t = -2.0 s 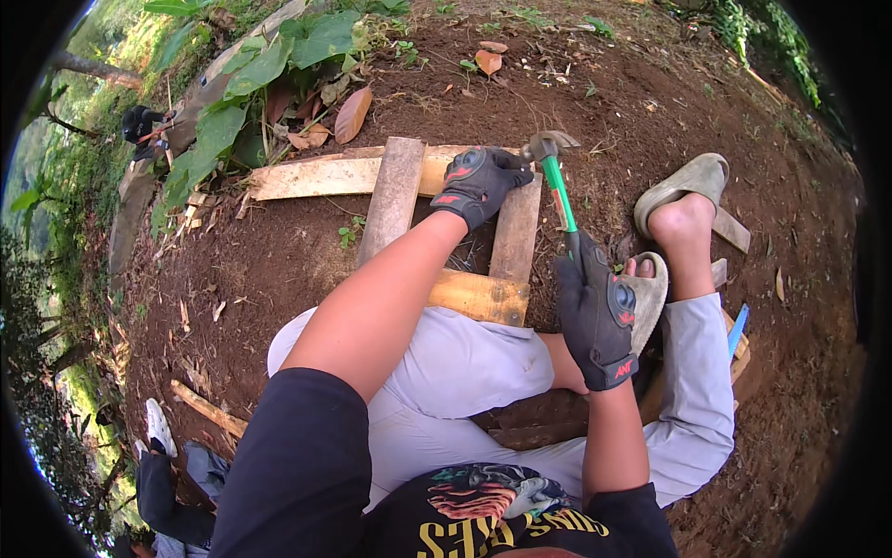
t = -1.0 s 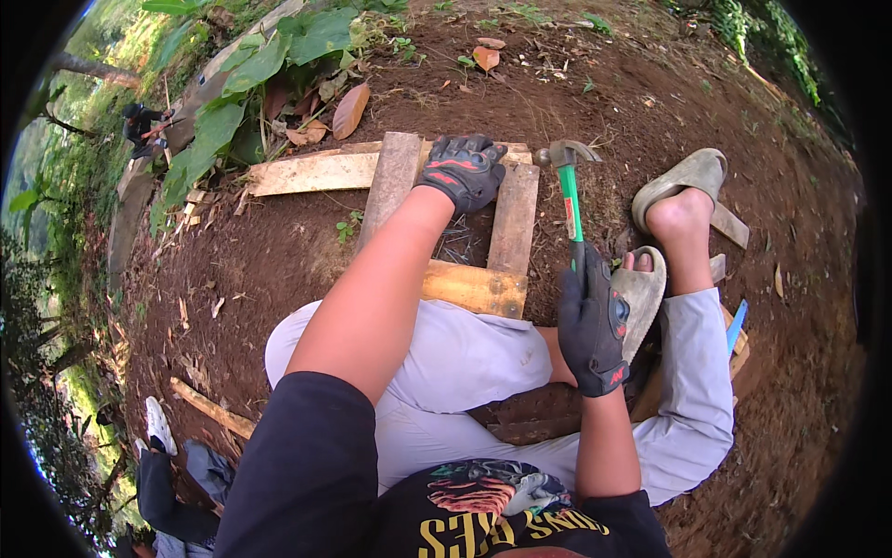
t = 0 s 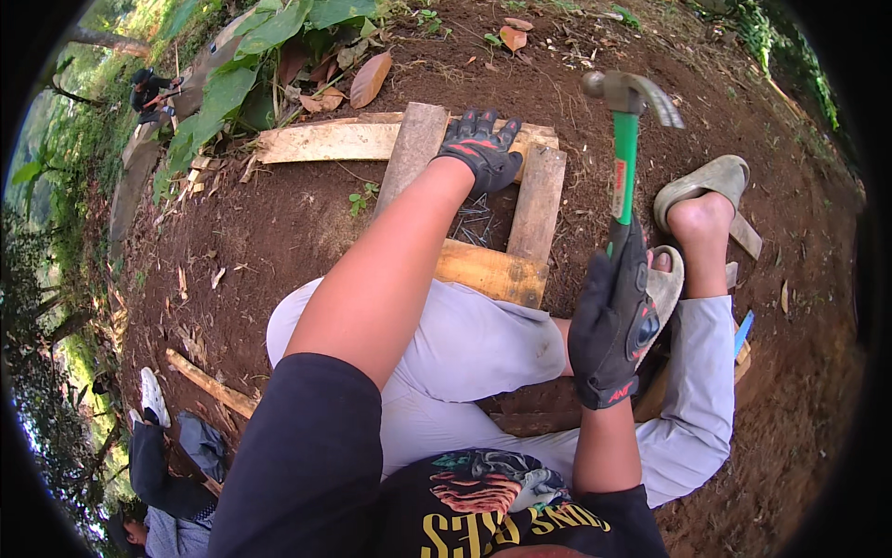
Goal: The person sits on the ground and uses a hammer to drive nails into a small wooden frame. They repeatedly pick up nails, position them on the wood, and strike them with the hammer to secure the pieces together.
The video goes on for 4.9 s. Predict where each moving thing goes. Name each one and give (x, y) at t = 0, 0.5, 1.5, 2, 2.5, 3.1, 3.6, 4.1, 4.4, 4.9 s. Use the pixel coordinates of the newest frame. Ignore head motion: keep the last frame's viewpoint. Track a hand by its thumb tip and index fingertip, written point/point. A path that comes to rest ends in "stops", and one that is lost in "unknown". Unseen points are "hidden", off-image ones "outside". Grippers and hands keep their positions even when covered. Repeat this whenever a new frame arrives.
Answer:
claw hammer with green handle: (623, 170) (675, 219) (606, 194) (696, 189) (670, 204) (651, 164) (720, 192) (588, 196) (761, 220) (621, 191)
right hand: (596, 264)/(623, 227) (610, 271)/(634, 240) (605, 264)/(623, 233) (639, 267)/(661, 235) (629, 265)/(655, 235) (628, 244)/(651, 211) (633, 257)/(653, 228) (588, 257)/(603, 247) (657, 266)/(664, 254) (600, 254)/(618, 246)

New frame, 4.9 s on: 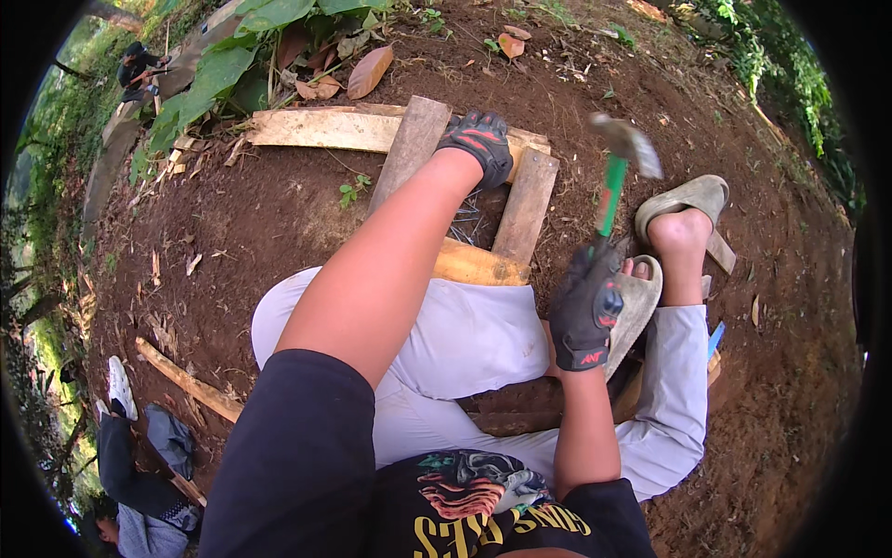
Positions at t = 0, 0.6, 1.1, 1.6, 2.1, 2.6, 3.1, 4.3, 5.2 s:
claw hammer with green handle: (609, 197) (580, 187) (573, 198) (607, 267) (588, 247) (583, 252) (594, 251) (628, 250) (645, 258)
left hand: (497, 157)/(494, 127) (490, 154)/(489, 128) (490, 152)/(487, 128) (485, 184)/(480, 173) (449, 192)/(449, 180) (452, 198)/(446, 189) (471, 196)/(468, 173) (588, 316)/(602, 275) (522, 157)/(506, 145)
right hand: (586, 255)/(602, 248) (582, 247)/(590, 251) (571, 255)/(581, 254) (602, 316)/(612, 308) (585, 300)/(596, 295) (580, 302)/(594, 297) (586, 301)/(601, 295) (597, 299)/(594, 312) (613, 285)/(609, 301)

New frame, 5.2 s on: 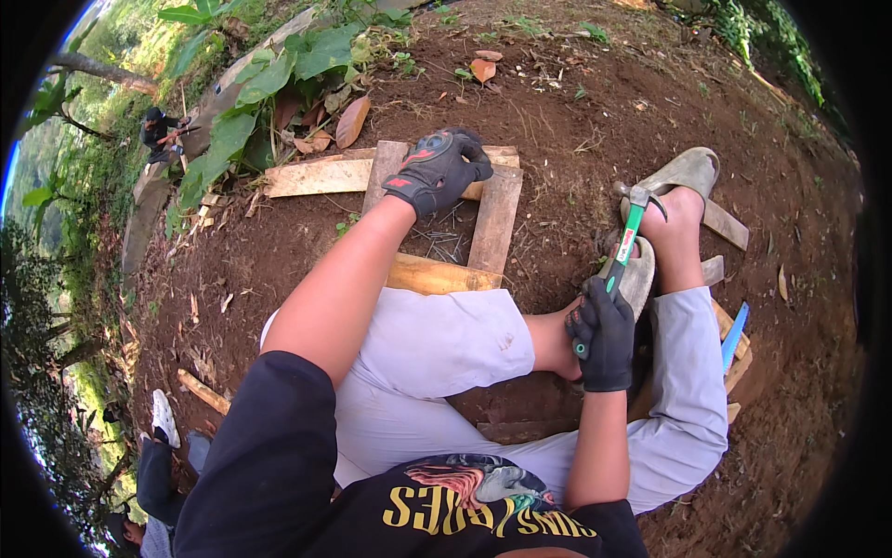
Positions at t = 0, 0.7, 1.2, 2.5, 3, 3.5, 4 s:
claw hammer with green handle: (626, 247) (621, 246) (619, 247) (617, 247) (617, 247) (616, 247) (561, 232)
left hand: (490, 174)/(477, 166) (489, 188)/(482, 181) (487, 189)/(477, 187) (488, 191)/(478, 183) (489, 191)/(479, 183) (488, 189)/(477, 186) (488, 182)/(483, 169)
right hand: (597, 280)/(595, 297) (592, 280)/(589, 295) (591, 280)/(588, 294) (588, 282)/(588, 293) (588, 283)/(588, 294) (587, 282)/(587, 293) (560, 286)/(568, 264)

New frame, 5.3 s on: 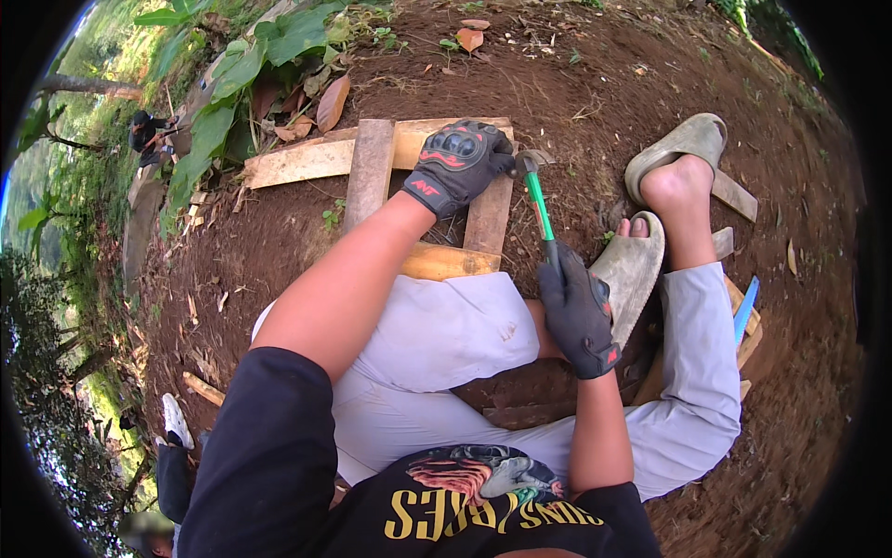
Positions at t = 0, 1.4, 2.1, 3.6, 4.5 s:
left hand: (506, 158)/(499, 153) (502, 153)/(494, 147) (501, 154)/(495, 148) (516, 173)/(509, 160) (519, 173)/(508, 162)

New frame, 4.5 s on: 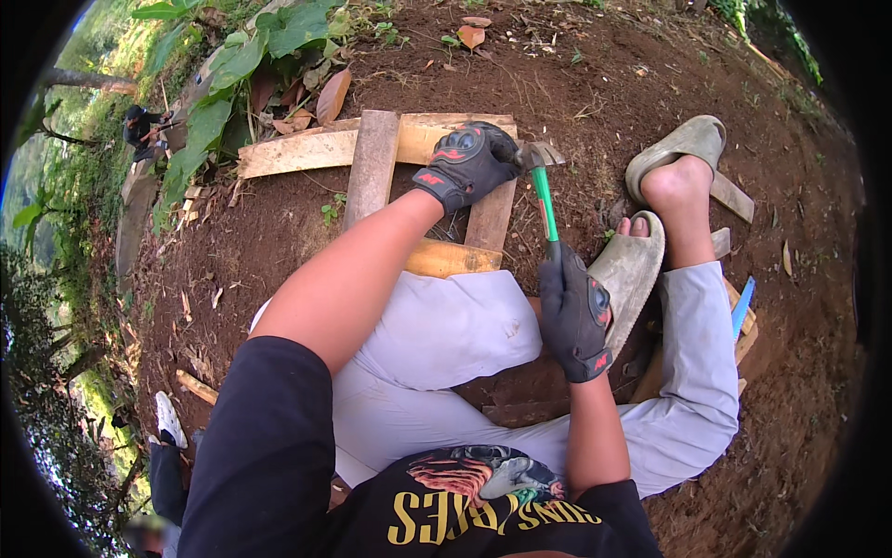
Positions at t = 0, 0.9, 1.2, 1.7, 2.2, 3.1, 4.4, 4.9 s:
claw hammer with green handle: (545, 206) (579, 192) (577, 193) (552, 192) (544, 174) (542, 187) (538, 188) (584, 199)
left hand: (519, 169)/(508, 158) (452, 154)/(440, 113) (445, 146)/(432, 106) (501, 157)/(503, 103) (509, 139)/(505, 129) (500, 142)/(509, 130) (498, 146)/(513, 127) (509, 150)/(497, 93)
right hand: (553, 270)/(559, 250) (574, 254)/(579, 233) (571, 255)/(579, 234) (552, 250)/(557, 236) (543, 241)/(551, 218) (543, 246)/(550, 228) (536, 247)/(547, 222) (554, 255)/(571, 230)

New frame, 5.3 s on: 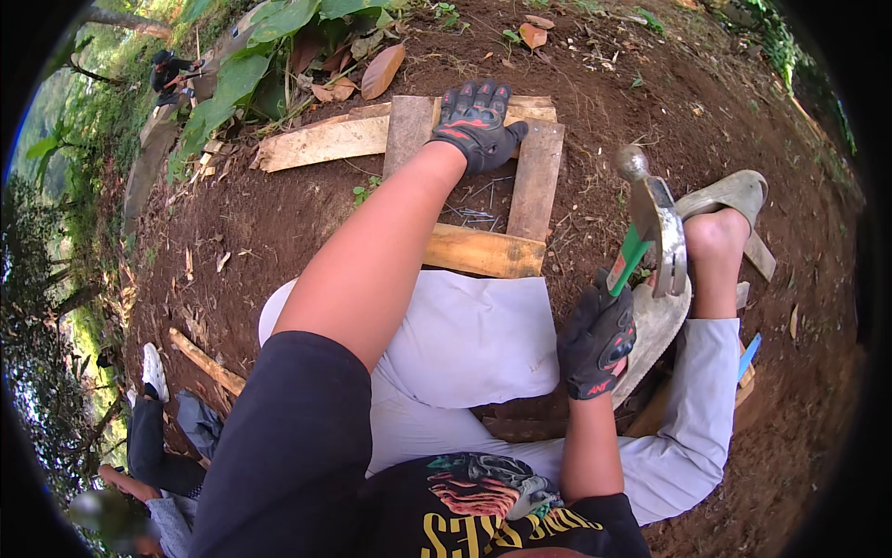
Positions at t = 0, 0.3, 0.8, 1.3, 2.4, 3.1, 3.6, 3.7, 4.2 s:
claw hammer with green handle: (630, 254) (675, 265) (591, 221) (641, 221) (599, 205) (585, 206) (601, 204) (685, 210) (710, 298)
left hand: (520, 125)/(500, 84) (523, 127)/(508, 87) (533, 131)/(522, 89) (522, 132)/(511, 91) (524, 133)/(516, 91) (527, 132)/(522, 89) stops
right hand: (588, 288)/(595, 286) (600, 294)/(610, 279) (580, 283)/(590, 275) (602, 288)/(616, 274) (583, 263)/(594, 260) (577, 260)/(585, 259) (587, 254)/(596, 256) (615, 266)/(615, 269) (627, 278)/(622, 272)

